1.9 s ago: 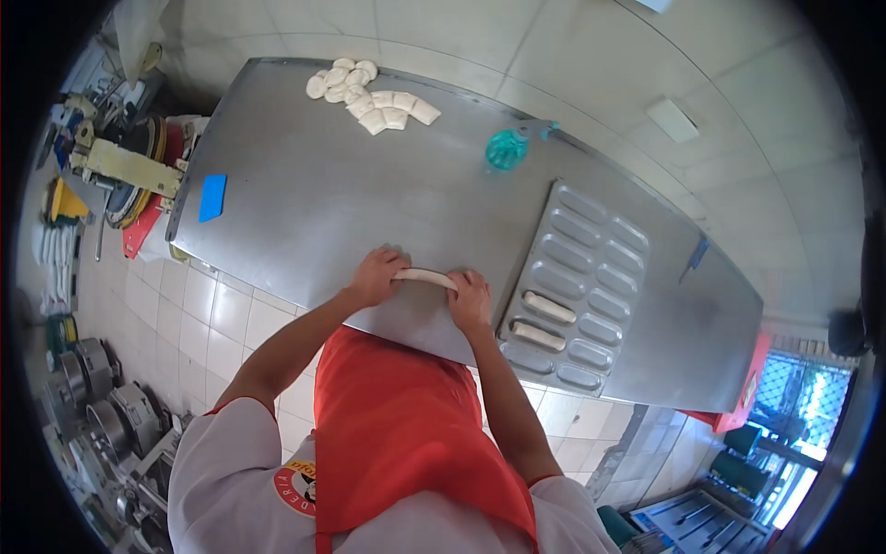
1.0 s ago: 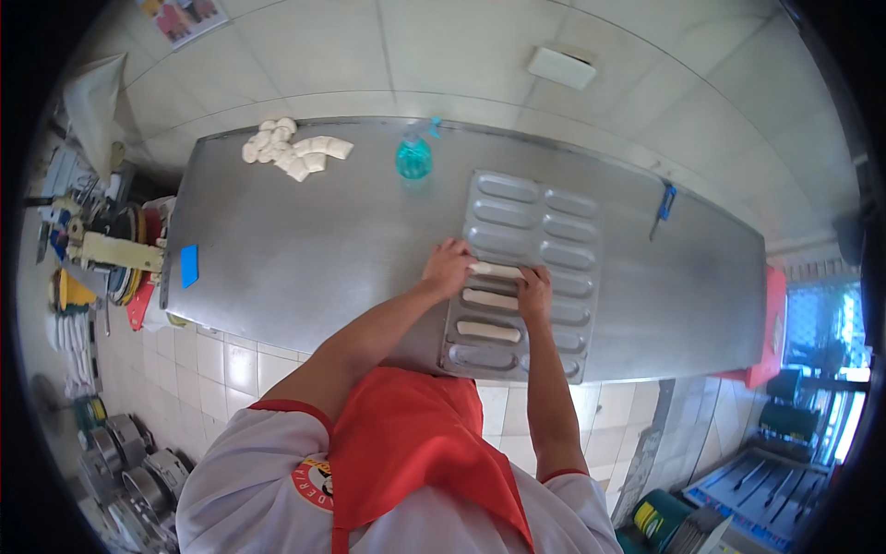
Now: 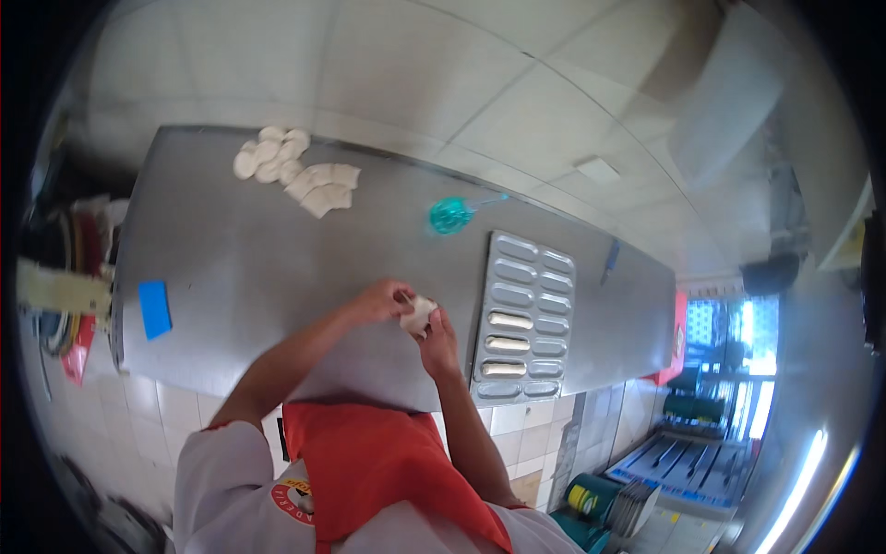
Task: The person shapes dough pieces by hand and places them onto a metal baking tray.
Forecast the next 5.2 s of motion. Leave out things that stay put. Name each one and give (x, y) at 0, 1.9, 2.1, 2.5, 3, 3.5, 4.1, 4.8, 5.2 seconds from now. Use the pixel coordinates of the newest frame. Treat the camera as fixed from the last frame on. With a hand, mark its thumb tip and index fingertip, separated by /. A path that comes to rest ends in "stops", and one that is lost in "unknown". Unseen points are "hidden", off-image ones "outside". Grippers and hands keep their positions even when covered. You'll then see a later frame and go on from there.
pale dough piece: (418, 316) (385, 344) (385, 336) (388, 338) (388, 344) (383, 357) (378, 351) (393, 327) (393, 339)
left hand: (407, 303)/(408, 298) (382, 322)/(384, 304) (385, 335)/(381, 318) (383, 339)/(378, 325) (382, 351)/(382, 334) (362, 365)/(350, 338) (408, 387)/(404, 341) (414, 334)/(402, 290) (356, 346)/(357, 328)
right hand: (435, 313)/(428, 306) (392, 322)/(398, 311) (391, 335)/(395, 319) (388, 340)/(388, 320) (392, 349)/(392, 331) (372, 364)/(376, 342) (367, 328)/(372, 302) (383, 317)/(389, 287) (411, 343)/(407, 329)

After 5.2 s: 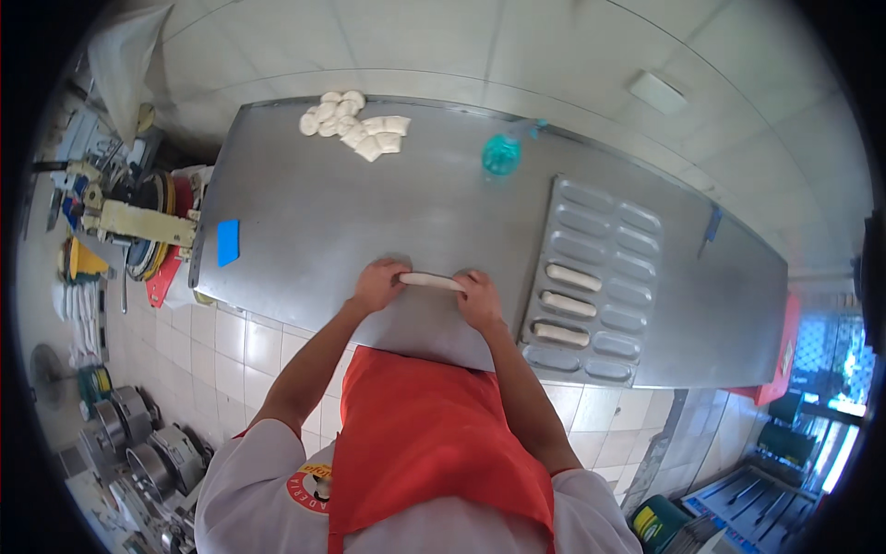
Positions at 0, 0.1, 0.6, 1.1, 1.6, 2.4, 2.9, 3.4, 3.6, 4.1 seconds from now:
pale dough piece: (431, 280) (448, 281) (576, 249) stops
pale dough piece: (389, 143) (389, 143) (389, 143) (389, 143) (378, 144) (393, 253) (414, 295) (424, 299) stops
left hand: (403, 290)/(407, 273) (419, 287)/(423, 273) (540, 251)/(542, 238) (541, 253)/(543, 242) (386, 152)/(388, 147) (417, 230)/(424, 244) (408, 280)/(408, 269) (423, 294)/(424, 281) (427, 289)/(427, 275) (428, 303)/(431, 288)
right hand: (461, 294)/(458, 278) (477, 288)/(474, 275) (593, 261)/(594, 250) (593, 266)/(597, 253) (574, 335)/(579, 329) (447, 237)/(426, 240) (417, 320)/(430, 293) (443, 300)/(441, 280) (433, 291)/(433, 270) (434, 308)/(438, 293)

